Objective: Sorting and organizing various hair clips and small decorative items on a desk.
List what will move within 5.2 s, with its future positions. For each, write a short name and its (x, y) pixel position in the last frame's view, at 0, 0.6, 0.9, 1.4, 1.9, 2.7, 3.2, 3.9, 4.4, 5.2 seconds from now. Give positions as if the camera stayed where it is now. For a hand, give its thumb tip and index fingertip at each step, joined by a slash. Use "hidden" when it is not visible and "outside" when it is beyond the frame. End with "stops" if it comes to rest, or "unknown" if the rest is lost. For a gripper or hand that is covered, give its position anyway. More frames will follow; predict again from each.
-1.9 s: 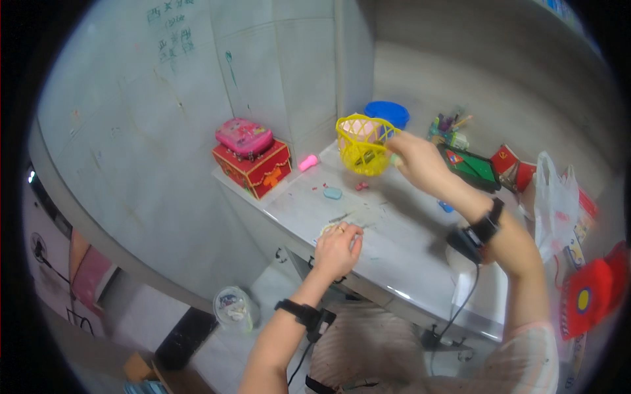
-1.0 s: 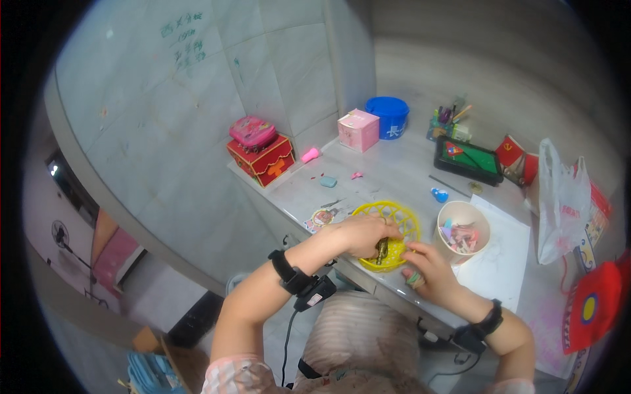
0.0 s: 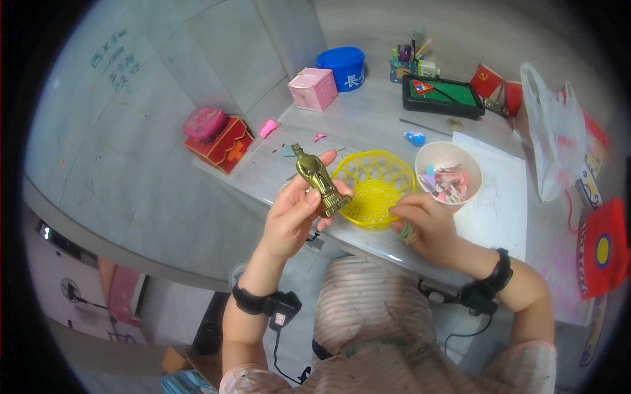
yellow plastic basket: (373, 189) (363, 184) (361, 161) stops
brass figurine: (318, 180) (340, 217) (335, 187) (364, 207) (372, 245) (360, 250) (358, 252) (356, 247) (367, 258) (358, 251)
left hand: (316, 188)/(330, 156) (339, 226)/(356, 197) (348, 194)/(342, 171) (375, 213)/(368, 202) (371, 264)/(359, 231) (362, 264)/(347, 234) (354, 256)/(364, 239) (353, 249)/(355, 228) (343, 246)/(372, 237) (355, 254)/(342, 215)
right hand: (400, 226)/(397, 214) (390, 245)/(378, 227) (385, 229)/(380, 194) (381, 244)/(368, 214) (394, 271)/(363, 261) (376, 291)/(357, 262) (377, 290)/(356, 272) (378, 283)/(357, 273) (383, 273)/(364, 291) (372, 284)/(361, 267)

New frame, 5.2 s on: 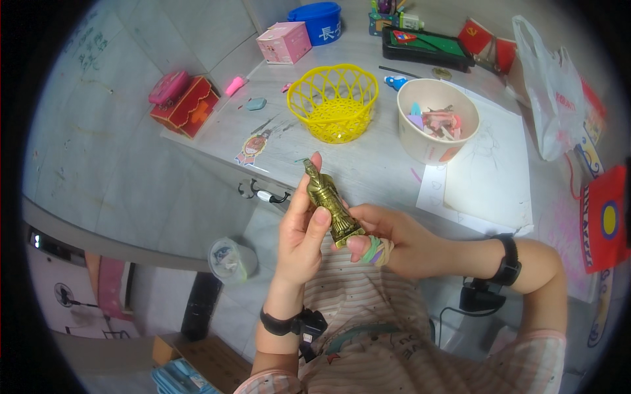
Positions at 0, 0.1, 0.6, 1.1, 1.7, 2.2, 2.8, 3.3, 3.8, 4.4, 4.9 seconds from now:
brass figurine: (330, 204) (332, 203) (340, 203) (338, 204) (332, 201) (332, 200) (333, 202) (431, 55) (513, 46) (501, 68) (491, 74)
left hand: (325, 206)/(310, 161) (328, 207)/(310, 161) (329, 216)/(323, 170) (338, 222)/(344, 177) (326, 215)/(334, 173) (325, 213)/(334, 174) (329, 216)/(330, 175) (362, 186)/(355, 157) (366, 188)/(367, 173) (362, 187)/(369, 176) (363, 187)/(369, 178)
right hand: (350, 245)/(335, 226) (349, 248)/(333, 229) (352, 246)/(335, 207) (353, 249)/(333, 203) (353, 249)/(335, 208) (355, 246)/(335, 212) (356, 242)/(338, 208) (426, 107)/(409, 87) (490, 58)/(485, 42) (491, 79)/(497, 82) (488, 93)/(491, 88)

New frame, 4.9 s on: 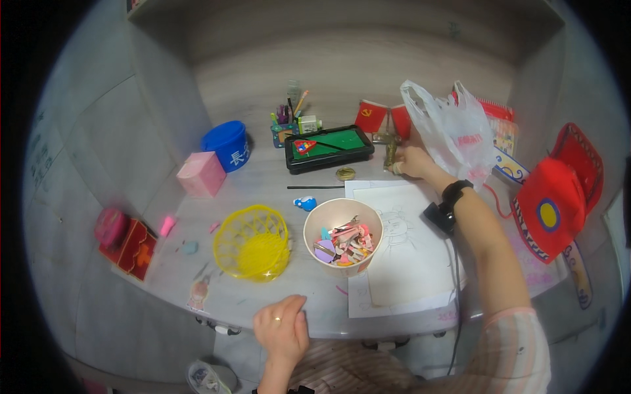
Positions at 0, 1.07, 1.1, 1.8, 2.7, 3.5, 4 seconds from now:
yellow plastic basket: (252, 243) (252, 243) (252, 243) (252, 243) (252, 243) (244, 259) (194, 184)
brass figurine: (390, 153) (380, 134) stops
paper bowl of hair clips: (342, 235) (342, 235) (342, 235) (344, 239) (250, 244) (236, 234) (189, 160)
left hand: (300, 312)/(302, 302) (304, 318)/(304, 302) (303, 319)/(304, 303) (306, 309)/(307, 297) (313, 308)/(307, 296) (314, 308)/(311, 296) (320, 309)/(316, 296)
right hand: (393, 168)/(395, 161) (393, 150)/(394, 145) (393, 151)/(392, 146) (377, 259)/(377, 243) (283, 256)/(281, 236) (281, 248)/(267, 243) (220, 167)/(209, 166)

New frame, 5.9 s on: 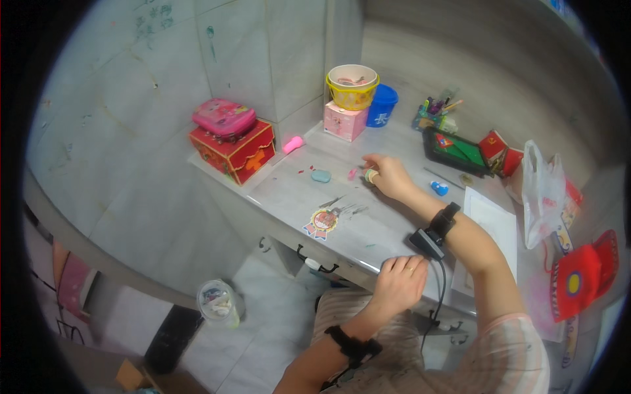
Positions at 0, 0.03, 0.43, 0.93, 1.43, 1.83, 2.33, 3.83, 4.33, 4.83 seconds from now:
blue plastic bucket: (381, 109) (381, 109) (381, 109) (381, 109) (381, 109) (381, 109) (381, 109) (411, 117) (404, 196) (407, 187)
blue bucket lid: (385, 95) (385, 95) (385, 95) (385, 95) (385, 95) (385, 95) (385, 95) (413, 102) (406, 174) (410, 167)
left hand: (424, 272)/(425, 263) (423, 272)/(425, 263) (424, 273)/(427, 264) (414, 272)/(418, 260) (315, 196)/(314, 171) (320, 195)/(315, 173) (325, 212)/(321, 185) (325, 211)/(313, 185) (352, 201)/(343, 178) (380, 175)/(368, 166)
right hand: (369, 172)/(367, 166) (368, 173)/(365, 166) (400, 222)/(408, 221) (439, 256)/(440, 257) (437, 258)/(433, 253) (437, 259)/(434, 256) (443, 275)/(441, 271) (434, 118)/(433, 128) (437, 194)/(438, 202) (449, 176)/(445, 188)

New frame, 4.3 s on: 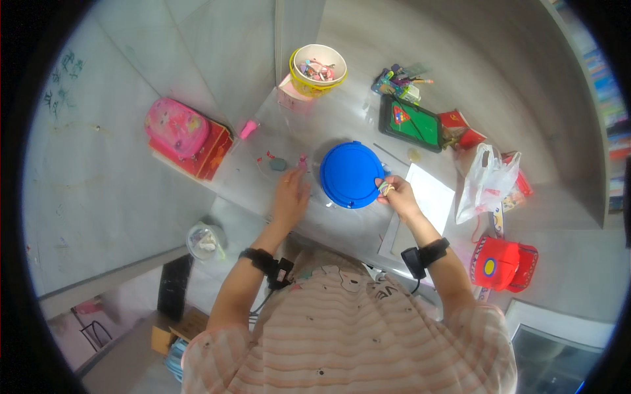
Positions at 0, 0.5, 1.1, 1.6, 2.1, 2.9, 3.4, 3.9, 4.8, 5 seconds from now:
yellow plastic basket: (314, 85) (314, 85) (314, 85) (314, 85) (314, 85) (305, 77) (344, 110) stops
paper bowl of hair clips: (318, 66) (318, 66) (318, 66) (318, 66) (318, 66) (317, 67) (351, 104) (344, 106) stops
blue bucket lid: (352, 173) (357, 166) (361, 152) (365, 149) (369, 140) (375, 153) (371, 158) (373, 151) (371, 151) (368, 155)
left hand: (306, 186)/(298, 166) (329, 174)/(320, 157) (321, 156)/(324, 146) (328, 173)/(329, 161) (323, 165)/(324, 152) (314, 92)/(315, 79) (342, 125)/(341, 116) (279, 96)/(277, 86) (317, 134)/(318, 123) (293, 109)/(293, 100)
right hand: (380, 181)/(381, 184) (394, 167)/(390, 172) (397, 149)/(393, 165) (402, 146)/(396, 157) (406, 146)/(400, 155) (411, 157)/(406, 161) (408, 155)/(401, 157) (408, 152)/(402, 153) (408, 153)/(401, 153) (406, 156)/(397, 155)

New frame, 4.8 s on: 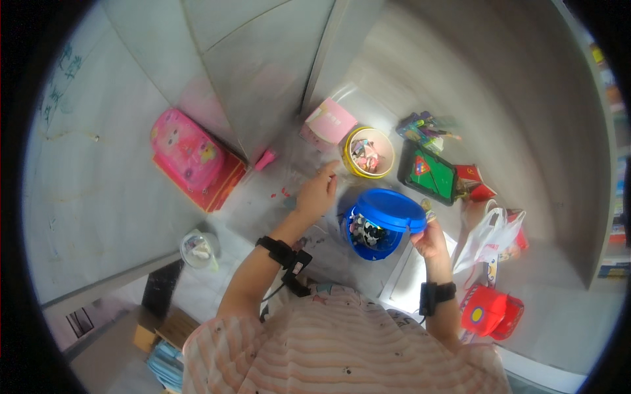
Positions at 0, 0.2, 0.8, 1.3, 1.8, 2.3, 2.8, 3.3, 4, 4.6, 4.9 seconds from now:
blue bucket lid: (391, 210) (387, 214) (385, 222) (385, 218) (387, 196) (388, 199) (384, 194) (378, 193) (377, 192) (377, 202) (377, 205)
clear cup of black and white pieces: (369, 232) (369, 232) (369, 232) (369, 232) (369, 232) (378, 231) (384, 226) (346, 272) (385, 253) (375, 227) (378, 230)
left hand: (338, 180)/(341, 168) (317, 147)/(317, 137) (299, 153)/(301, 144) (297, 167)/(300, 145) (308, 198)/(313, 183) (346, 231)/(353, 225) (361, 238)/(360, 236) (306, 287)/(313, 286) (356, 271)/(360, 265) (352, 237)/(358, 230) (346, 229)/(355, 219)
right hand: (424, 209)/(418, 210) (422, 212)/(414, 211) (419, 213)/(412, 214) (419, 211)/(410, 209) (423, 200)/(419, 201) (423, 201)/(418, 204) (422, 194)/(416, 193) (417, 188)/(408, 195) (416, 186)/(408, 195) (413, 193)/(408, 195) (414, 196)/(409, 197)

